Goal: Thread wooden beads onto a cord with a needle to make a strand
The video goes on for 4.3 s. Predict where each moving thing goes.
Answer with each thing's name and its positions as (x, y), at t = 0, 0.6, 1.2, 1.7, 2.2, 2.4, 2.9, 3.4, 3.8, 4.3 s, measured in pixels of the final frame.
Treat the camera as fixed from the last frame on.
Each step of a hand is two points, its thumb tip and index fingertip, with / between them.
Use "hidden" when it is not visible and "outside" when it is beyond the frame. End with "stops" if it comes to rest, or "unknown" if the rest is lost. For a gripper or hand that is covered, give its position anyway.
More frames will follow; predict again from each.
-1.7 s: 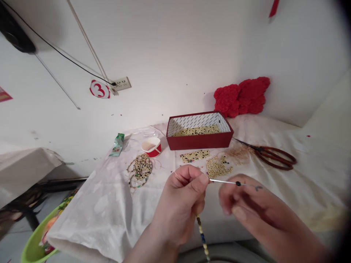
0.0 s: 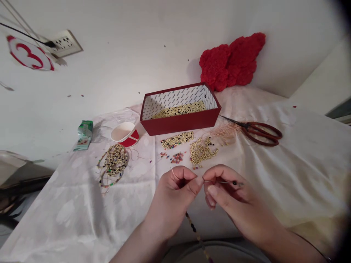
beaded cord strand: (195, 231) (195, 201) (185, 172) (187, 171) (187, 169) (188, 169) (189, 169) stops
long metal beading needle: (224, 182) (213, 173) hidden hidden (196, 154) (202, 151) (205, 153) (206, 149) (206, 149) (208, 154)
dark wooden bead: (235, 183) (218, 174) hidden hidden hidden hidden (191, 156) (193, 155) (192, 155) hidden
left hand: (204, 176)/(196, 189) (189, 145)/(204, 155) (181, 143)/(188, 152) (185, 150)/(187, 157) (189, 152)/(186, 158) (189, 154)/(187, 159) (191, 154)/(187, 159) (193, 152)/(192, 160) (192, 152)/(190, 158) (193, 157)/(190, 161)
right hand: (205, 185)/(202, 184) (203, 170)/(203, 179) (196, 152)/(197, 161) unknown

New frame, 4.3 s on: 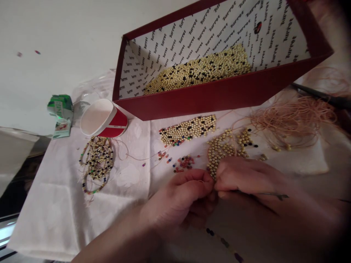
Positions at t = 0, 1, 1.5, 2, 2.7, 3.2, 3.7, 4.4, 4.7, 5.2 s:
beaded cord strand: (211, 232) (204, 233) (213, 228) (214, 223) (218, 206) (235, 222) (240, 225) (238, 227) (243, 243) (234, 229)
long metal beading needle: (258, 194) (282, 171) (270, 139) (265, 139) (275, 144) (238, 173) (240, 183) (243, 181) (245, 201) (248, 206)
dark wooden bead: hidden hidden (201, 201) (206, 207) (199, 181) hidden hidden hidden hidden hidden
left hand: (216, 187)/(208, 195) (207, 187)/(204, 188) (201, 185)/(209, 187) (219, 187)/(220, 188) (198, 172)/(197, 173) (214, 189)/(210, 186) (196, 172)/(193, 172) (214, 193)/(212, 190) (206, 186)/(205, 187) (188, 169)/(190, 174)
right hand: (218, 190)/(225, 208) (237, 171)/(239, 185) (246, 144)/(257, 165) (238, 141)/(250, 159) (234, 144)/(229, 164) (208, 193)/(206, 191) (215, 202)/(216, 207) (211, 200)/(215, 204) (222, 215)/(228, 224) (218, 204)/(223, 217)

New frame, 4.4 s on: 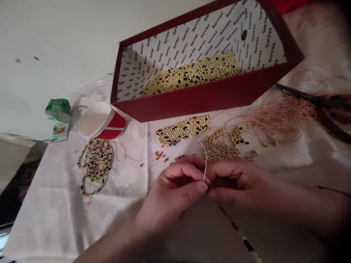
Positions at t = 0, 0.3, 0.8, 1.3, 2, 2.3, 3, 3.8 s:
beaded cord strand: (228, 216) (233, 230) (225, 218) (209, 220) (213, 221) (214, 222) (219, 220) (221, 232)
long metal beading needle: (234, 175) (236, 194) (239, 198) (231, 182) (223, 200) (229, 182) (236, 180) (240, 189)
left hand: (206, 186)/(204, 183) (198, 179)/(198, 180) (182, 164)/(184, 169) (182, 163)/(181, 169) (189, 167)/(187, 171) (192, 165)/(190, 171) (190, 163)/(192, 168) (199, 169)/(194, 175)
right hand: (205, 194)/(209, 198) (216, 209)/(221, 216) (211, 198)/(217, 210) (214, 178)/(216, 183) (216, 182)/(219, 187) (215, 179)/(215, 183) (219, 177)/(220, 180) (218, 174)/(221, 182)

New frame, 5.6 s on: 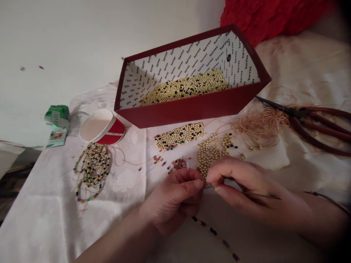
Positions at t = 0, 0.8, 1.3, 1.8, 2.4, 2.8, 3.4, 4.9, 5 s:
beaded cord strand: (213, 232) (213, 228) (213, 228) (213, 227) (214, 227) (213, 227) (208, 223) (212, 230) (213, 230)
long metal beading needle: (246, 192) (243, 193) (243, 192) (243, 190) (236, 181) (226, 183) (212, 171) (220, 188) (220, 186)
left hand: (205, 181)/(199, 183) (204, 181)/(197, 181) (202, 181)/(199, 182) (205, 183)/(203, 183) (207, 181)/(201, 183) (206, 180)/(206, 186) (187, 165)/(184, 178) (180, 159)/(196, 167) (181, 159)/(196, 168)
right hand: (217, 183)/(213, 188) (214, 183)/(210, 189) (215, 183)/(208, 186) (216, 183)/(210, 187) (212, 175)/(204, 179) (203, 184)/(199, 186) (218, 171)/(218, 179) (215, 188)/(213, 187) (214, 184)/(214, 186)

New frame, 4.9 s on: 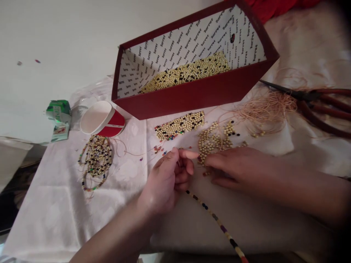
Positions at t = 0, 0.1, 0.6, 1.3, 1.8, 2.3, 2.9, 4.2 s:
long metal beading needle: (220, 175) (221, 174) (225, 170) (231, 169) (228, 170) (227, 169) (228, 170) (218, 166)
pale wooden bead: hidden hidden (202, 166) (197, 166) (197, 166) (196, 164) (196, 164) (203, 164)
left hand: (179, 148)/(196, 155) (180, 148)/(195, 156) (201, 162)/(196, 177) (199, 162)/(195, 170) (197, 162)/(190, 170) (197, 161)/(187, 168) (197, 161)/(188, 167) (197, 160)/(193, 171)
right hand: (215, 176)/(213, 175) (214, 172)/(214, 174) (205, 168)/(210, 175) (211, 163)/(223, 177) (210, 166)/(225, 178) (211, 164)/(224, 176) (212, 164)/(224, 177) (209, 165)/(210, 173)

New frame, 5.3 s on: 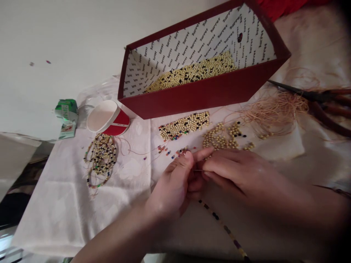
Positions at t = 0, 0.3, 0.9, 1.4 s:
long metal beading needle: (206, 172) (208, 169) (214, 165) (220, 163)
left hand: (190, 150)/(213, 149) (189, 150)/(212, 148) (196, 155)/(205, 174) (210, 164)/(205, 172)
right hand: (208, 171)/(208, 182) (213, 170)/(213, 181) (229, 164)/(219, 172) (224, 164)/(228, 173)

